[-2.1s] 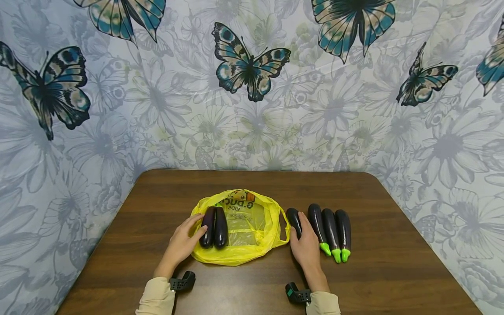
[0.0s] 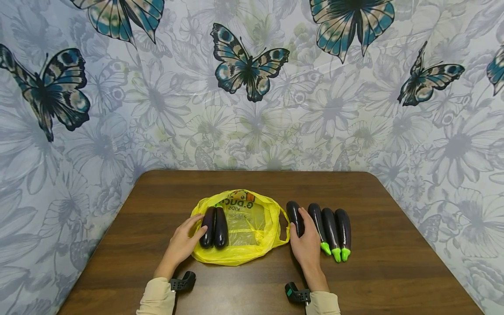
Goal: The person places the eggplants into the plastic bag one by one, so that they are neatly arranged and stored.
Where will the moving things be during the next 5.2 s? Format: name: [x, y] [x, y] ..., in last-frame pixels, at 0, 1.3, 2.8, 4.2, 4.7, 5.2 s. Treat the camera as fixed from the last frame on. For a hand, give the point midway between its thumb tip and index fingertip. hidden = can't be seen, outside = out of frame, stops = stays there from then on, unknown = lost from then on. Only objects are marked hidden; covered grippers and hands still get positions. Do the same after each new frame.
dark purple eggplant with green stem: [298, 221] [292, 220] [282, 222] [273, 224] [269, 226] [267, 225]
right hand: [295, 218] [290, 217] [280, 219] [270, 221] [266, 222] [264, 222]

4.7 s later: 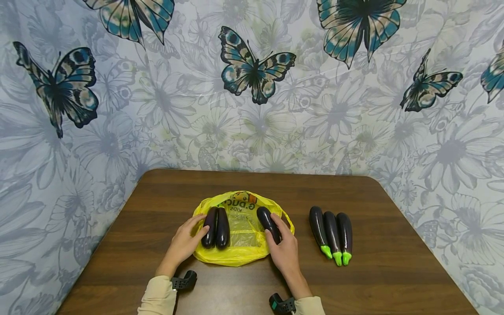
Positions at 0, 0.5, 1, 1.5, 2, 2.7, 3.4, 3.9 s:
dark purple eggplant with green stem: [271, 227] [269, 227] [265, 226] [262, 227] [258, 225] [252, 223] [246, 224] [242, 224]
right hand: [268, 224] [265, 223] [262, 223] [259, 224] [255, 222] [249, 220] [243, 220] [238, 220]

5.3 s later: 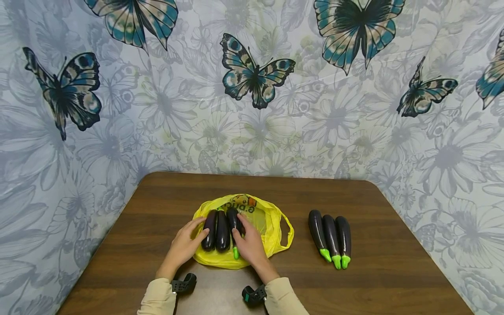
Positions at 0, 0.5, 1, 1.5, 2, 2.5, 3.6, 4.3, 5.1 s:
right hand: [235, 222] [235, 222] [237, 222] [240, 224] [242, 226] [244, 227] [252, 228] [258, 230] [263, 230]

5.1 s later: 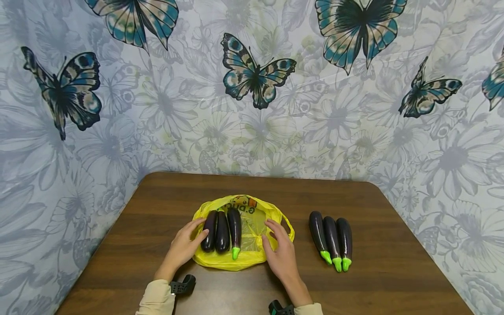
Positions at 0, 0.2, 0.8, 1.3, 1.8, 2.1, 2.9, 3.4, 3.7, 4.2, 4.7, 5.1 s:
right hand: [263, 231] [264, 231] [269, 229] [275, 228] [281, 227] [283, 226] [292, 225] [297, 224] [299, 224] [304, 224] [310, 225] [313, 226]

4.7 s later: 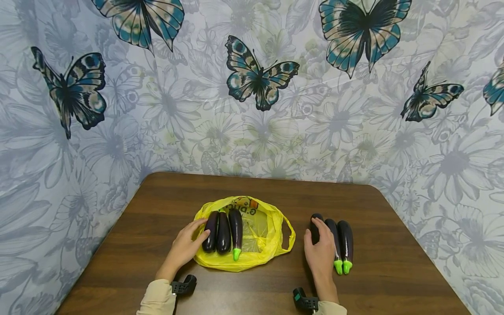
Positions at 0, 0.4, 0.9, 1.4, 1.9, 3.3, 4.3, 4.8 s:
dark purple eggplant with green stem: [320, 238] [320, 238] [320, 238] [320, 238] [316, 236] [315, 235] [312, 232] [310, 229]

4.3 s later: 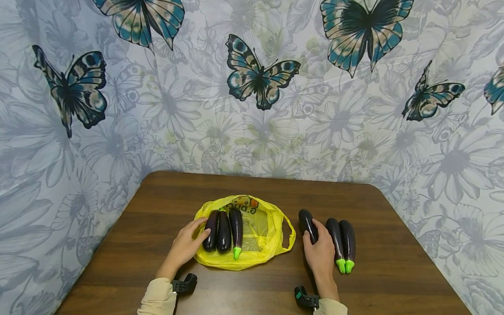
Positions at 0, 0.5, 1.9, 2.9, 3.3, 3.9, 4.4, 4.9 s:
dark purple eggplant with green stem: [312, 231] [310, 229] [302, 227] [295, 226] [291, 226] [287, 226] [283, 227] [281, 227]
right hand: [311, 228] [309, 226] [301, 225] [294, 224] [291, 224] [288, 225] [285, 226] [282, 226]

